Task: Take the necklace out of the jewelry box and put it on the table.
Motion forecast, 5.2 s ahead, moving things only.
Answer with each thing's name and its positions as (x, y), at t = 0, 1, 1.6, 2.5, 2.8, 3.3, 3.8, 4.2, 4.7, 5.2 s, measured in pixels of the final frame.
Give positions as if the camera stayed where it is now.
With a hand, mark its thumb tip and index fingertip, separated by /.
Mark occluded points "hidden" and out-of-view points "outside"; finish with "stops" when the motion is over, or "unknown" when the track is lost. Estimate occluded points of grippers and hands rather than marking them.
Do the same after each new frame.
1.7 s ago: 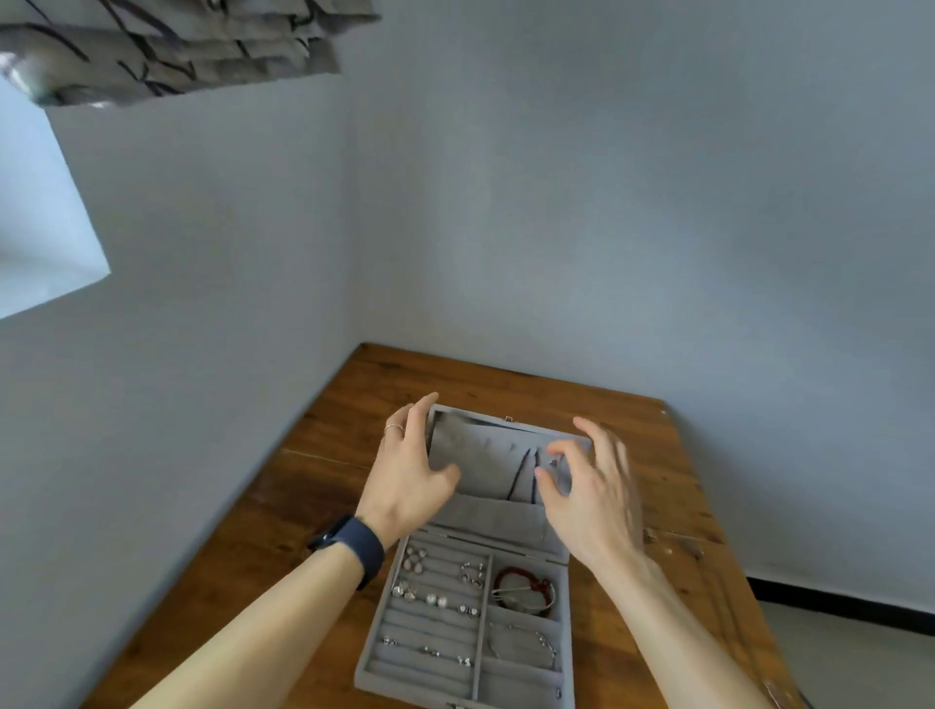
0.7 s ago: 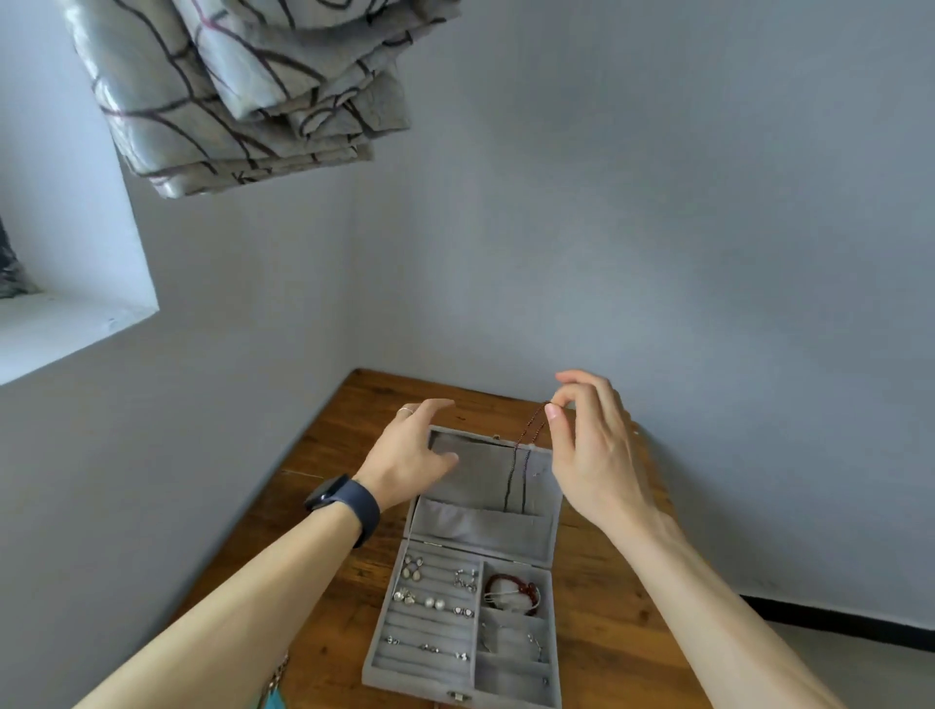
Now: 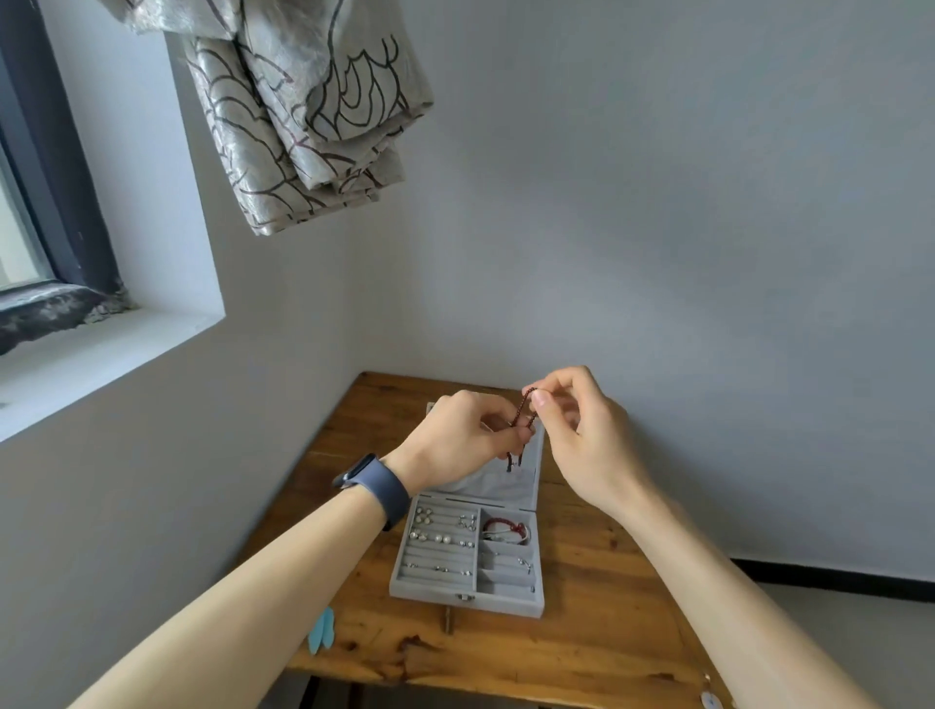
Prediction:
dark red cord necklace: (519, 427) (480, 467) (500, 599) (591, 602) (629, 603) (649, 604) (644, 599) (653, 590) (657, 602) (659, 606)
left hand: (528, 431)/(523, 440) (483, 393)/(483, 403) (462, 502)/(467, 493) (542, 493)/(538, 492) (590, 504)/(579, 504) (623, 517)/(618, 518) (634, 519)/(635, 521) (629, 518)/(634, 516) (630, 530)/(632, 521) (631, 539)/(626, 523)
right hand: (538, 393)/(538, 397) (503, 537)/(489, 544) (568, 695)/(554, 684) outside outside outside outside/(687, 707) (684, 680)/(691, 655) outside/(687, 699) outside/(682, 707)

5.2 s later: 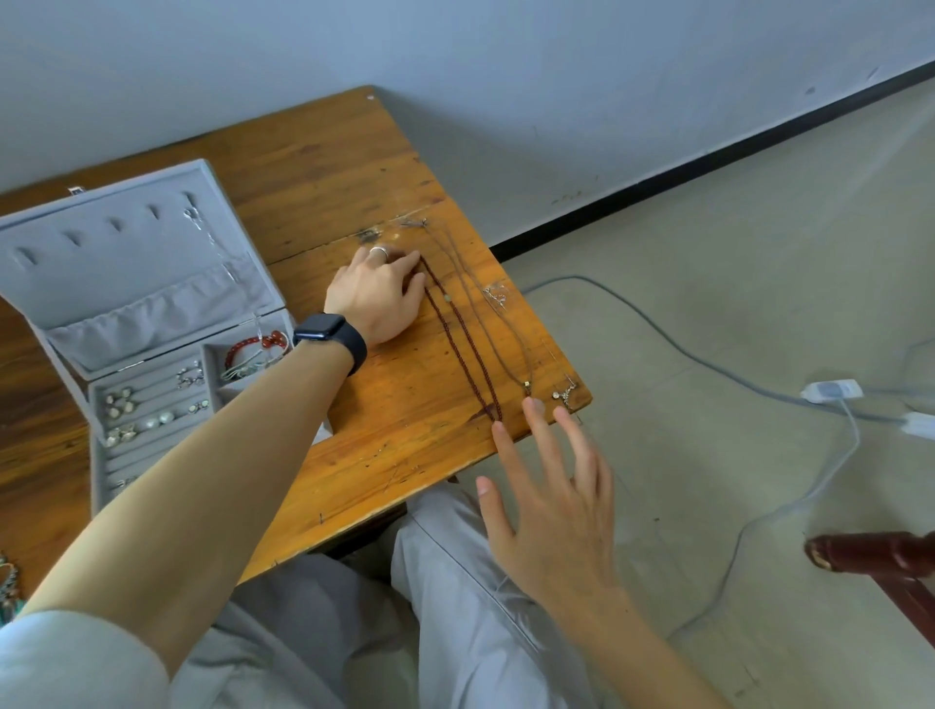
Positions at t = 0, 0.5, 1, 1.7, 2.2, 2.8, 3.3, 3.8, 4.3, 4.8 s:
dark red cord necklace: (462, 339) (468, 342) (441, 337) stops
thin silver chain necklace: (219, 251) (219, 251) (219, 251) (219, 251) (219, 251) (231, 268) (222, 277) (160, 156) (124, 92) (108, 322)
left hand: (420, 271)/(415, 252) (425, 271)/(425, 250) (416, 276)/(416, 256) (214, 439)/(199, 391) (146, 452)/(131, 404) (153, 452)/(137, 408) (147, 458)/(138, 409) (143, 459)/(129, 399) (157, 449)/(128, 397) (155, 449)/(119, 390)
right hand: (493, 479)/(507, 427) (509, 482)/(514, 430) (525, 477)/(523, 435) (362, 404)/(348, 381) (254, 358)/(259, 338) (267, 367)/(268, 363) (240, 284)/(234, 293) (48, 37)/(48, 35) outside outside

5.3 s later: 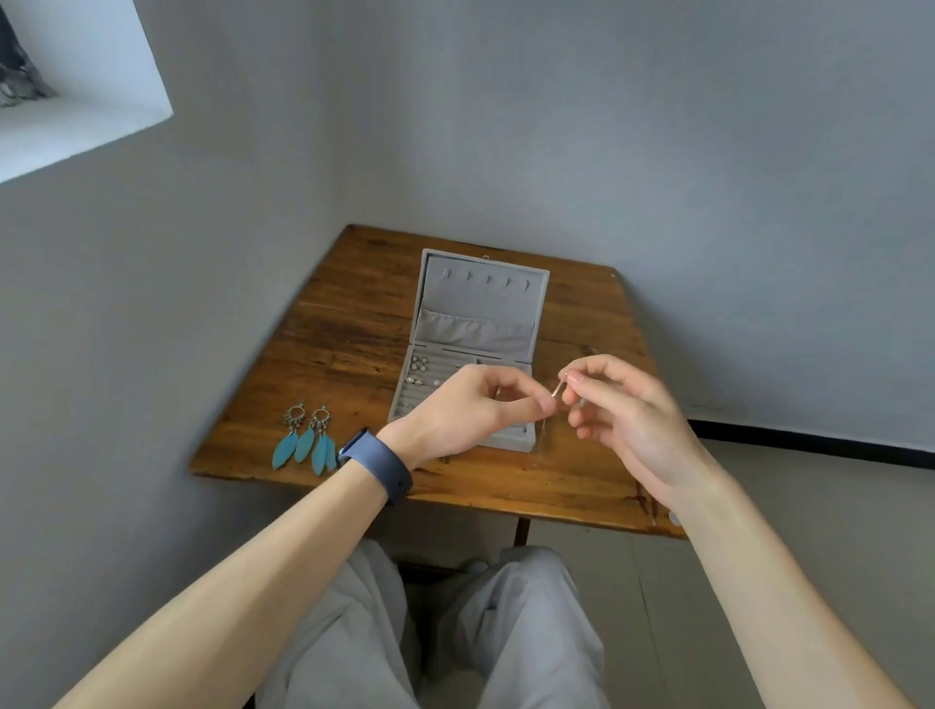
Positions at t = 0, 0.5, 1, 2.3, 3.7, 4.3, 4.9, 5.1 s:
thin silver chain necklace: (552, 398) (557, 490) (542, 571) (456, 495) (486, 516) (522, 493) (513, 460) (528, 469)
left hand: (550, 398)/(554, 404) (544, 489)/(543, 497) (480, 604)/(483, 611) (479, 454)/(490, 435) (504, 475)/(496, 490) (511, 457)/(500, 473) (482, 359)/(487, 368) (488, 364)/(493, 376)
right hand: (568, 376)/(556, 380) (588, 486)/(578, 488) (601, 548)/(598, 557) (477, 467)/(473, 467) (503, 484)/(500, 485) (505, 519)/(495, 531) (526, 550)/(505, 548) (550, 563)/(532, 536)

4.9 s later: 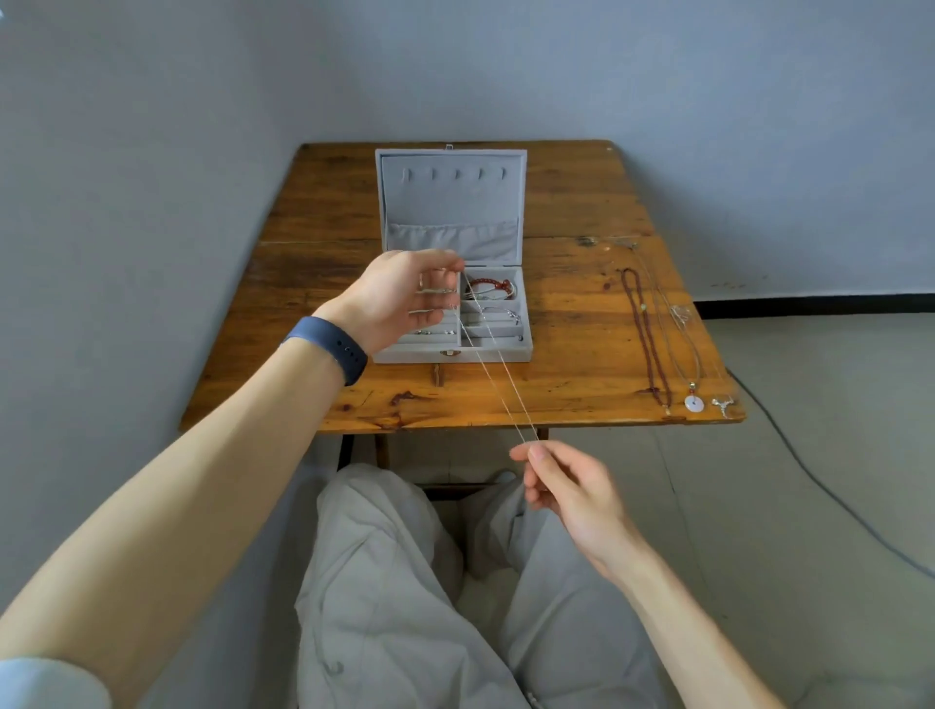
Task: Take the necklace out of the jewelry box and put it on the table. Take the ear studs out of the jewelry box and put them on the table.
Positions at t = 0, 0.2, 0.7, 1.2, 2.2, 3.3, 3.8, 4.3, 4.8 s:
thin silver chain necklace: (498, 365) (514, 373) (594, 343) (629, 333) (627, 340) (623, 333) stops
pearl drop earring: (406, 285) (406, 285) (406, 285) (406, 285) (406, 285) (406, 285) (406, 285) (405, 281) (460, 312)
left hand: (455, 259)/(461, 269) (465, 265)/(473, 278) (565, 236)/(558, 249) (618, 248)/(604, 257) (616, 264)/(610, 267) (498, 306)/(499, 288) (375, 311)/(373, 289) (361, 279)/(363, 259) (389, 272)/(392, 259)
right hand: (533, 455)/(511, 456) (560, 464)/(538, 440) (624, 438)/(620, 433) (646, 406)/(645, 404) (644, 414)/(650, 406) (604, 339)/(601, 328) (470, 302)/(466, 293) (400, 269)/(402, 265) (418, 260)/(416, 261)

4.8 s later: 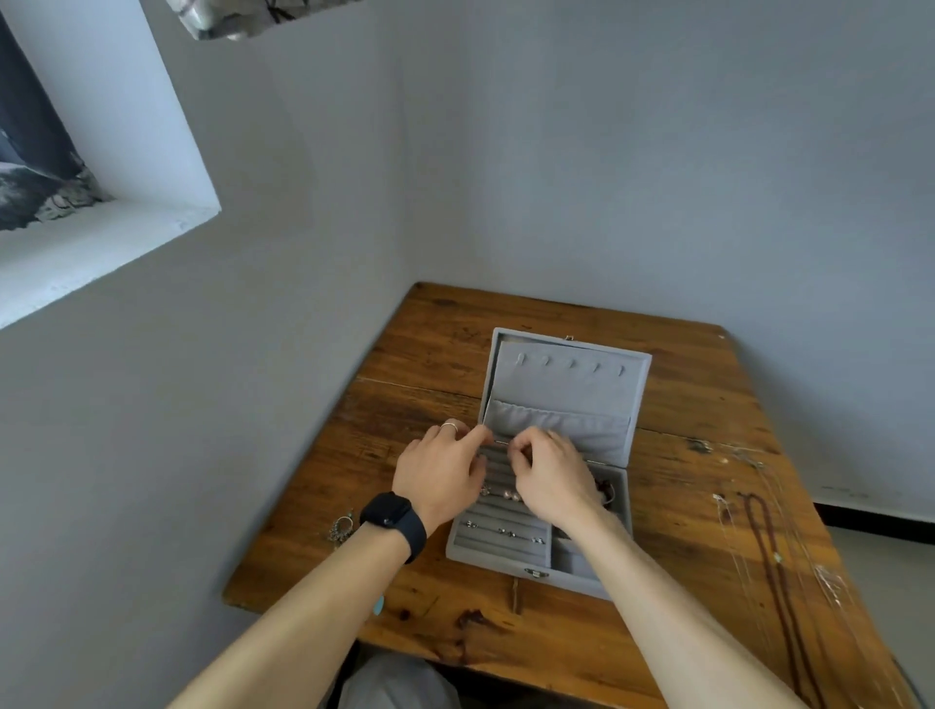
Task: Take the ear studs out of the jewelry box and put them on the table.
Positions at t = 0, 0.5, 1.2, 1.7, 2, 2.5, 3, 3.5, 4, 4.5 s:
pearl drop earring: (553, 523) (638, 610) (613, 657) (471, 638) (473, 610) (478, 594) (476, 594) (473, 598) hidden hidden
pearl drop earring: hidden hidden (463, 488) (446, 631) (456, 603) (461, 591) (460, 592) (460, 598) hidden hidden
left hand: (481, 455)/(486, 439) (473, 449)/(475, 453) (464, 471)/(464, 470) (450, 615)/(453, 613) (458, 579)/(463, 578) (463, 573)/(467, 569) (454, 572)/(460, 559) (455, 589)/(460, 571) (453, 588)/(459, 559) (453, 583)/(449, 573)
right hand: (515, 447)/(512, 444) (648, 607)/(646, 603) (623, 656)/(617, 646) (479, 625)/(467, 615) (475, 590)/(468, 581) (487, 584)/(485, 562) (490, 609)/(490, 593) (482, 605)/(482, 585) (471, 600)/(474, 572) (476, 599)/(479, 572)

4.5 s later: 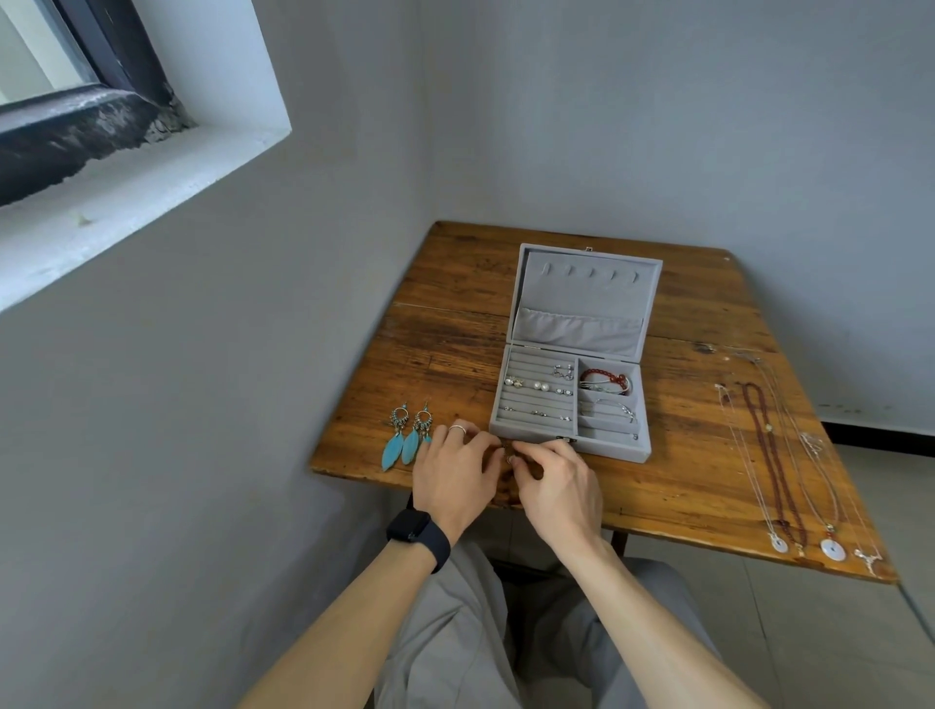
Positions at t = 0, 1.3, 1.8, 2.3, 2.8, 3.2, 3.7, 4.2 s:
small silver earring: (558, 370) (558, 370) (558, 370) (558, 370) (551, 370) (545, 370) (536, 370) (530, 466)
small silver earring: (568, 371) (568, 371) (568, 371) (568, 371) (568, 371) (571, 372) (575, 373) (549, 469)
left hand: (497, 448)/(492, 444) (494, 436)/(485, 435) (486, 429)/(481, 432) (507, 382)/(510, 366) (557, 349)/(549, 350) (548, 351)/(549, 356) (538, 353)/(537, 357) (530, 442)/(526, 441)
right hand: (516, 460)/(517, 442) (509, 463)/(509, 445) (511, 460)/(512, 437) (578, 413)/(576, 388) (579, 360)/(575, 349) (580, 364)/(573, 360) (578, 368)/(575, 365) (550, 463)/(547, 459)

